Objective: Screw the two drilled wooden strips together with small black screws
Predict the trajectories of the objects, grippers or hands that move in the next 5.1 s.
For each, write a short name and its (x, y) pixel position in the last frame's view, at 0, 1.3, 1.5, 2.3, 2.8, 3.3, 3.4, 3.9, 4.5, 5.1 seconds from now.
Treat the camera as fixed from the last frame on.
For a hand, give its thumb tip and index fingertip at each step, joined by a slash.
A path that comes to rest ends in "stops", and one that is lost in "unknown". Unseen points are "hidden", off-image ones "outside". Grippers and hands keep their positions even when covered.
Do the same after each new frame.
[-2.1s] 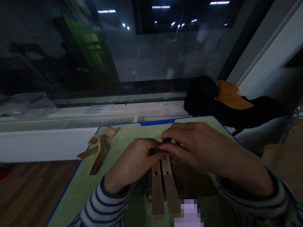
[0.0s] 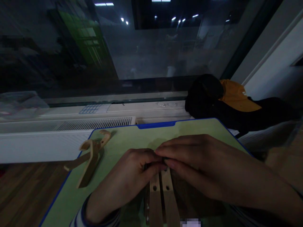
small black-handled screwdriver: (165, 160) (166, 159) (166, 159) (168, 156) (165, 160) (168, 157) (168, 157) (167, 158) (166, 157) (168, 154)
left hand: (163, 165)/(172, 167) (165, 165)/(169, 167) (165, 165)/(165, 169) (166, 165)/(168, 171) (166, 164)/(167, 168) (167, 165)/(166, 173) (166, 165)/(167, 174) (165, 166)/(164, 170) stops
right hand: (173, 166)/(158, 163) (173, 163)/(163, 166) (172, 161)/(158, 160) (167, 163)/(165, 159) (171, 164)/(158, 166) (168, 164)/(162, 160) (167, 165)/(163, 161) (167, 165)/(162, 162) (168, 162)/(159, 158) (166, 162)/(163, 156)

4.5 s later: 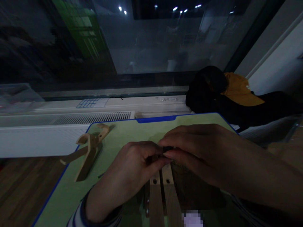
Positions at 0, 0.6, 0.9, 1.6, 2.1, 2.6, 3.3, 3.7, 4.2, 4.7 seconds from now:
left hand: (168, 158)/(166, 162) (165, 158)/(165, 164) (166, 159)/(167, 161) (167, 158)/(171, 167) (166, 158)/(167, 162) (166, 159)/(168, 163) (166, 158)/(165, 162) (166, 159)/(166, 161) (166, 159)/(168, 164) (166, 158)/(166, 163)
right hand: (169, 155)/(160, 151) (167, 155)/(164, 148) (173, 153)/(167, 157) (168, 157)/(167, 153) (174, 155)/(163, 151) (170, 155)/(164, 153) (168, 155)/(164, 151) (175, 156)/(162, 150) (171, 157)/(167, 153) (172, 156)/(168, 153)

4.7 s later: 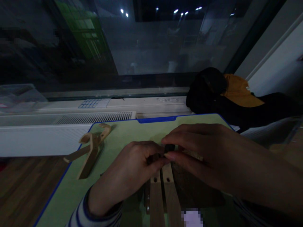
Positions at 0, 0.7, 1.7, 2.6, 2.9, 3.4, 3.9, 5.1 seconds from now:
left hand: (166, 157)/(166, 162) (165, 158)/(168, 164) (167, 157)/(167, 159) (168, 157)/(166, 162) (168, 158)/(168, 161) (169, 158)/(169, 161) (167, 158)/(169, 164) (169, 158)/(169, 168)
right hand: (172, 154)/(168, 152) (169, 156)/(165, 153) (176, 154)/(162, 149) (170, 154)/(164, 147) (175, 155)/(165, 152) (173, 153)/(166, 151) stops

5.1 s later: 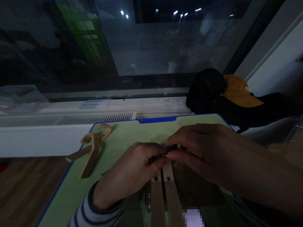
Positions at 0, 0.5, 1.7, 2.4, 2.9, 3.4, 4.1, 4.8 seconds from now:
left hand: (169, 158)/(169, 167) (167, 156)/(167, 161) (165, 157)/(166, 164) (165, 157)/(166, 165) (165, 159)/(169, 164) (165, 157)/(175, 161) (166, 156)/(167, 159) (167, 156)/(168, 161)
right hand: (172, 155)/(168, 150) (173, 153)/(167, 153) (172, 155)/(165, 150) (169, 155)/(164, 150) (174, 156)/(161, 153) (176, 154)/(162, 150) stops

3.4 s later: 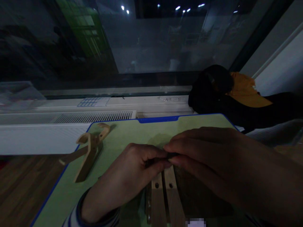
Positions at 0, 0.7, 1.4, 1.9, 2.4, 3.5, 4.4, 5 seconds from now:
small black-handled screwdriver: (172, 155) (173, 156) (171, 154) (173, 152) (172, 156) (175, 153) (178, 157) (173, 156)
left hand: (168, 162)/(178, 167) (168, 161)/(170, 164) (170, 161)/(170, 166) (166, 161)/(172, 166) (167, 162)/(171, 166) (167, 162)/(170, 167) (172, 162)/(173, 165) (170, 161)/(168, 164)
right hand: (181, 160)/(165, 155) (182, 161)/(164, 155) (177, 159)/(164, 155) (174, 159)/(168, 154) (178, 160)/(178, 168) (176, 163)/(167, 155) (183, 159)/(167, 159) (178, 158)/(163, 155)

